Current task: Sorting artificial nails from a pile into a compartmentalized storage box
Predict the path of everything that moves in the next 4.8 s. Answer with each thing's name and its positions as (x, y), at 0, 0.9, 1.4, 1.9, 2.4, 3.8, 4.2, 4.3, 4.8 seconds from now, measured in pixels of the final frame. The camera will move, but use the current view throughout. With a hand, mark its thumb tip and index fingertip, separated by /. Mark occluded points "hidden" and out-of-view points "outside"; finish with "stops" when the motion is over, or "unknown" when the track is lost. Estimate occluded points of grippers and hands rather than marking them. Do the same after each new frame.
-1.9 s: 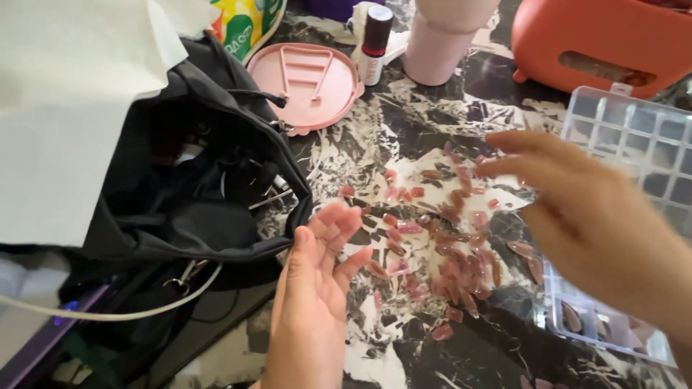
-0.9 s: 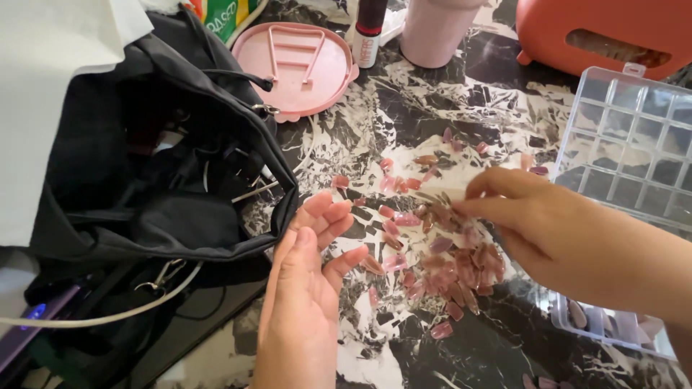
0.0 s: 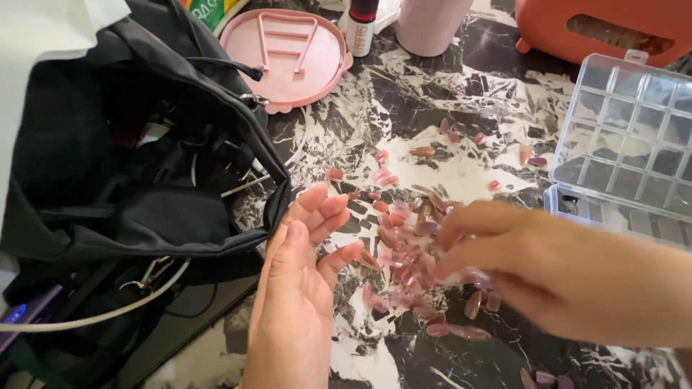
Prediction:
pile of pink and brown artificial nails: (416, 254) (423, 253) (407, 254) (430, 248) stops
left hand: (288, 229)/(325, 191) (285, 228)/(321, 193) (288, 227)/(326, 190) (281, 231)/(315, 195) (264, 234)/(303, 201) (291, 241)/(329, 252) (272, 239)/(315, 254) (272, 237)/(322, 253) (276, 230)/(329, 249)
right hand: (489, 279)/(434, 292) (575, 235)/(538, 277) (428, 234)/(420, 234) (536, 276)/(495, 282) (597, 347)/(567, 340) (524, 193)/(490, 173) (598, 149)/(542, 131) (562, 165)/(511, 136) (551, 158)/(509, 137)

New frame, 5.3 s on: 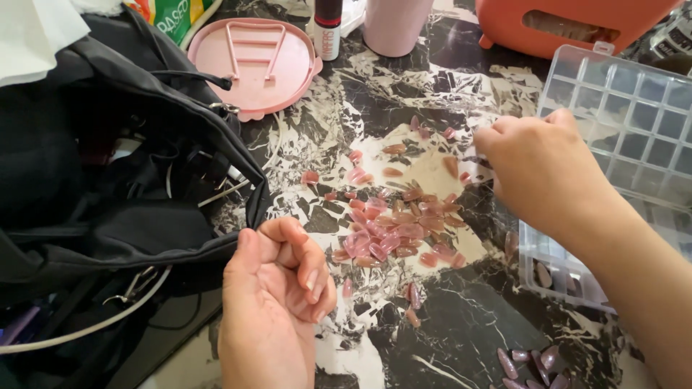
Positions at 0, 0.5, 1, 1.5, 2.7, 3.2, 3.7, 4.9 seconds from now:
black fabric bag: (121, 168) (121, 168) (121, 168) (121, 168) (121, 168) (110, 168) (52, 158) (106, 168)
pile of pink and brown artificial nails: (398, 227) (398, 227) (398, 227) (398, 227) (383, 235) (385, 242) (386, 244) (398, 229)
left hand: (249, 230)/(301, 243) (251, 230)/(300, 244) (253, 233)/(302, 249) (243, 240)/(294, 254) (262, 233)/(307, 250) (263, 239)/(306, 260) (202, 256)/(153, 184) (252, 240)/(257, 197)
right hand: (527, 158)/(505, 171) (539, 168)/(519, 163) (479, 199)/(462, 194) (546, 385)/(530, 383) (428, 227)/(428, 219) (425, 226)/(425, 234) (397, 200)/(378, 207) (404, 127)/(394, 100)

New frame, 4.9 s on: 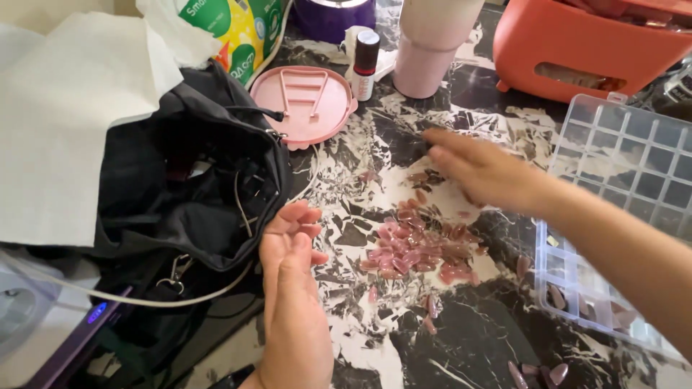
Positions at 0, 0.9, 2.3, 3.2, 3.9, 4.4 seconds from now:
pile of pink and brown artificial nails: (422, 243) (416, 239) (414, 251) (400, 245) (408, 243) (408, 243)
left hand: (300, 241)/(304, 207) (297, 239)/(312, 208) (275, 241)/(295, 212) (295, 237)/(317, 208) stops
right hand: (430, 156)/(422, 132) (413, 216)/(401, 207) (557, 327)/(537, 323) (440, 255)/(402, 239) (431, 312)/(400, 278) (464, 307)/(451, 299)

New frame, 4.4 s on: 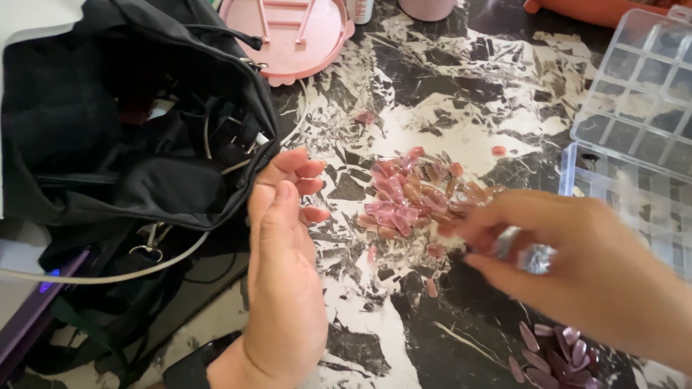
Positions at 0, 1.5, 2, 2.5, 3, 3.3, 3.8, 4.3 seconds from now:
pile of pink and brown artificial nails: (419, 197) (417, 201) (429, 210) (432, 213) (421, 200) (398, 190) (418, 188) (431, 196)
left hand: (279, 194)/(305, 162) (279, 193)/(306, 158) (288, 190)/(313, 159) (284, 196)/(309, 165) (288, 190)/(309, 158) (293, 191)/(315, 160) (301, 190)/(319, 161) (518, 265)/(518, 244)
right hand: (479, 266)/(465, 257) (402, 200)/(385, 166) (495, 209)/(464, 202) (535, 214)/(473, 227) (537, 275)/(454, 265) (495, 209)/(418, 221) (470, 260)/(383, 264) outside

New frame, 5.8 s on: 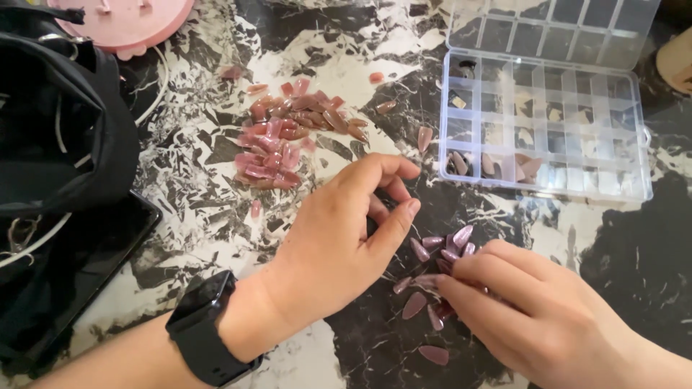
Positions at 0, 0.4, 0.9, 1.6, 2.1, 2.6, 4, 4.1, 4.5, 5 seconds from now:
glittery purple artificial nail: hidden hidden (498, 282) (471, 272) (466, 260) (463, 251) (564, 263) (563, 259) (567, 252) hidden
left hand: (412, 205)/(412, 178) (426, 319)/(413, 311) (492, 276)/(497, 268) (471, 273)/(454, 273) (466, 259)/(473, 253) (465, 253)/(449, 250) (437, 240)/(424, 252) (439, 238)/(424, 249) (439, 232)/(426, 240) (445, 230)/(434, 241)
right hand: (455, 306)/(442, 285) (497, 272)/(487, 258) (497, 260)/(446, 265) (497, 280)/(478, 263) (481, 264)/(485, 231) (478, 258)/(473, 242) (582, 254)/(558, 261) (579, 251)/(555, 254) (576, 246)/(560, 244) (546, 250)/(526, 243)

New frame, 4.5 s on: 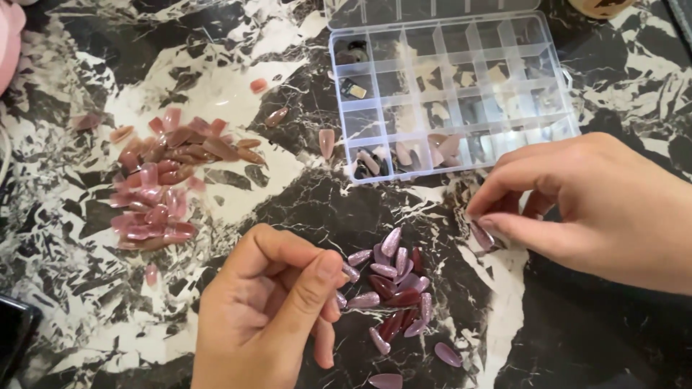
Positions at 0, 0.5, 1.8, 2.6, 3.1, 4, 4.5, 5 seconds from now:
glittery purple artificial nail: hidden hidden (384, 247) (380, 293) (374, 290) (504, 227) (498, 200) (501, 248)
left hand: (331, 259)/(321, 271) (336, 256)/(329, 270) (342, 257)/(328, 267) (377, 298)/(356, 305) (368, 291)/(353, 298) (353, 289)/(338, 295) unknown
right hand: (488, 227)/(474, 227) (443, 252)/(425, 247) (400, 266)/(377, 237) (396, 291)/(375, 253) (398, 297)/(395, 286) (524, 220)/(501, 224) (514, 210)/(494, 185) (505, 253)/(498, 237)

